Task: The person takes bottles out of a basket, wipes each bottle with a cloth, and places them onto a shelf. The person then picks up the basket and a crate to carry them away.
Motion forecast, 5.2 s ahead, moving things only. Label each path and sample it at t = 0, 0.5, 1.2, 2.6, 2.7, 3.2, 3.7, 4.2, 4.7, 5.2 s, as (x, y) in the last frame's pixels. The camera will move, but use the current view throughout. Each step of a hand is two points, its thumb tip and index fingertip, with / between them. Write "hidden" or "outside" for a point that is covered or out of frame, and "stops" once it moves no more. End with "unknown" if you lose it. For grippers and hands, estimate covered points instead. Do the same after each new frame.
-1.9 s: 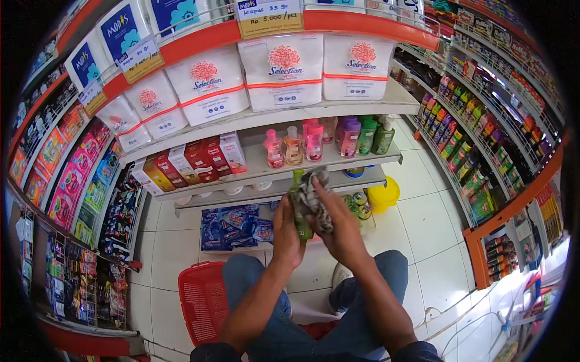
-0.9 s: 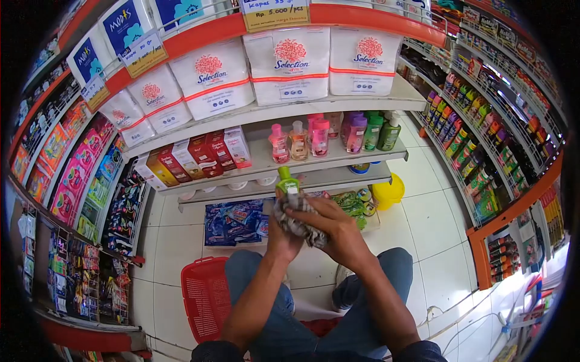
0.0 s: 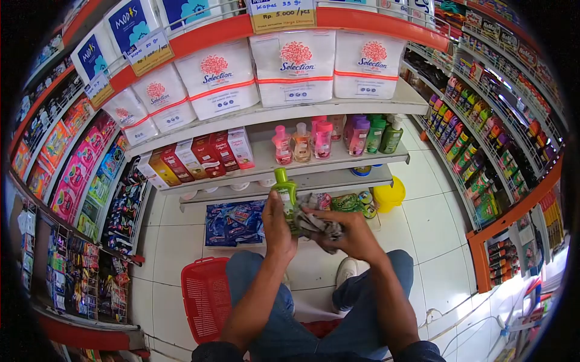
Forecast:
small light-green bottle: (286, 199) (329, 223) (294, 201) (288, 207) (288, 206) (292, 204) (302, 202) (308, 216) (269, 200) (261, 172)
gray patterned cloth: (317, 224) (348, 206) (315, 212) (300, 227) (307, 223) (321, 213) (312, 202) (317, 204) (306, 242) (316, 240)
left hand: (273, 194)/(288, 188) (332, 227)/(330, 208) (282, 194)/(297, 183) (271, 195)/(291, 192) (272, 196)/(292, 192) (275, 196)/(292, 185) (294, 196)/(305, 184) (286, 196)/(305, 192) (261, 186)/(271, 181) (261, 163)/(256, 156)
right hand: (322, 235)/(318, 206) (342, 209)/(344, 194) (319, 229)/(311, 202) (313, 233)/(299, 217) (313, 233)/(297, 219) (326, 226)/(319, 208) (317, 222)/(309, 191) (313, 223)/(311, 190) (319, 252)/(295, 232) (337, 252)/(312, 233)

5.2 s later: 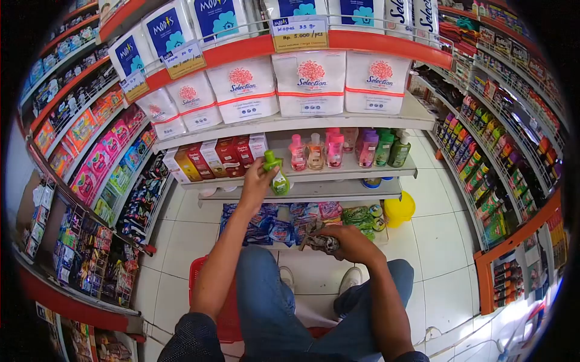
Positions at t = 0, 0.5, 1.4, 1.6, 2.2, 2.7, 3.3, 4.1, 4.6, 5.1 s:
small light-green bottle: (276, 175) (282, 161) (279, 155) stops
left hand: (276, 166)/(273, 159) (282, 164)/(275, 146) (279, 155)/(270, 138) (280, 156)/(272, 135) (261, 158)/(258, 131) (261, 152)/(259, 128) (259, 151)/(259, 127) (256, 219)/(243, 190) (256, 332)/(250, 315) (325, 284)/(416, 296)

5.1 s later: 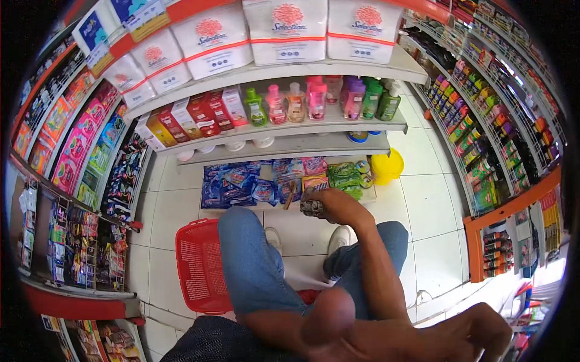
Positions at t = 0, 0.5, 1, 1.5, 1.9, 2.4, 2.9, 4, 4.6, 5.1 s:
gray patterned cloth: (313, 206) (311, 206) (311, 207) (371, 189) (353, 197) (346, 202) (322, 205) hidden (377, 194) (423, 190)
left hand: (304, 259)/(447, 300) (305, 273)/outside (278, 267)/(349, 318) (202, 288)/(202, 290) (221, 300)/(231, 299) (215, 293)/(215, 289) (231, 265)/(231, 262) (274, 200)/(271, 196) (227, 240)/(231, 235) (246, 296)/(250, 277)
right hand: (321, 212)/(308, 200) (317, 215)/(306, 200) (323, 214)/(308, 198) (370, 201)/(368, 182) (353, 209)/(349, 190) (343, 213)/(339, 193) (329, 215)/(317, 200) (301, 211)/(293, 200) (369, 206)/(363, 188) (414, 192)/(407, 183)

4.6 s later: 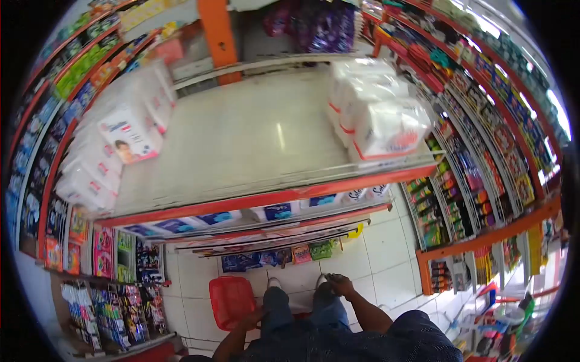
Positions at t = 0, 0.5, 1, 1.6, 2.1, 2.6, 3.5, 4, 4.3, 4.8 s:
gray patterned cloth: (333, 281) (355, 283) (329, 269) (260, 282) (247, 284) (235, 286) (248, 284) hidden hidden hidden
left hand: (271, 315)/(267, 307) (280, 332)/(280, 324) (301, 338)/(301, 339) (282, 348)/(280, 345) (284, 344)/(279, 339) (288, 336)/(285, 335) outside (244, 353)/(247, 352) (227, 353)/(231, 351) (228, 351)/(229, 348)
right hand: (329, 288)/(326, 278) (349, 285)/(348, 278) (327, 277)/(327, 275) (266, 282)/(258, 286) (235, 315)/(231, 321) (238, 294)/(239, 291) (244, 290)/(248, 284) (244, 298)/(249, 290) (248, 293)/(253, 286) (255, 288)/(255, 283)

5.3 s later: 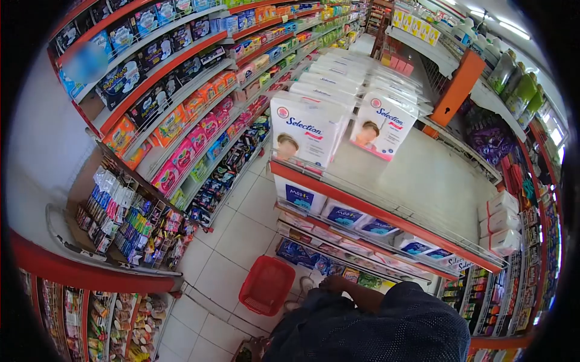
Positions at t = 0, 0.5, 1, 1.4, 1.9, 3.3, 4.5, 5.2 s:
left hand: (259, 331)/(259, 328) (263, 339)/(266, 336) (265, 342)/(268, 341) (265, 343)/(268, 340) (267, 340)/(265, 336) (264, 338)/(262, 333) (280, 336)/(285, 332) outside
right hand: (323, 290)/(319, 285) (323, 294)/(322, 290) (321, 296)/(320, 291) (319, 296)/(323, 292) (318, 296)/(315, 290) (315, 281)/(311, 276) (292, 268)/(286, 266) (206, 298)/(208, 296)

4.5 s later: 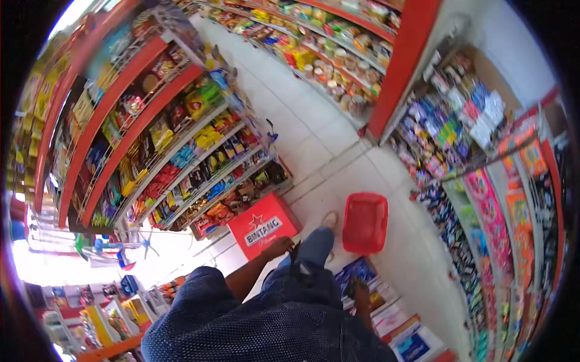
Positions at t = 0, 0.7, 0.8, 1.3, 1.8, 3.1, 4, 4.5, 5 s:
gray patterned cloth: (353, 286) hidden hidden hidden hidden hidden hidden hidden (398, 217)
left hand: (292, 242)/(293, 246) (263, 212)/(264, 210) (262, 222)/(262, 220) (289, 234)/(295, 237) (348, 210)/(350, 207) (376, 145)/(376, 145) (421, 185)/(411, 184) (429, 198)/(427, 195) (420, 217)/(408, 213)
right hand: (350, 283)/(354, 278) (363, 185)/(364, 187) (363, 171)/(364, 175) (321, 119)/(327, 123) (315, 123)/(317, 122) (306, 170)/(305, 176) (363, 205)/(360, 209) (381, 204)/(377, 212) (398, 211)/(393, 229)

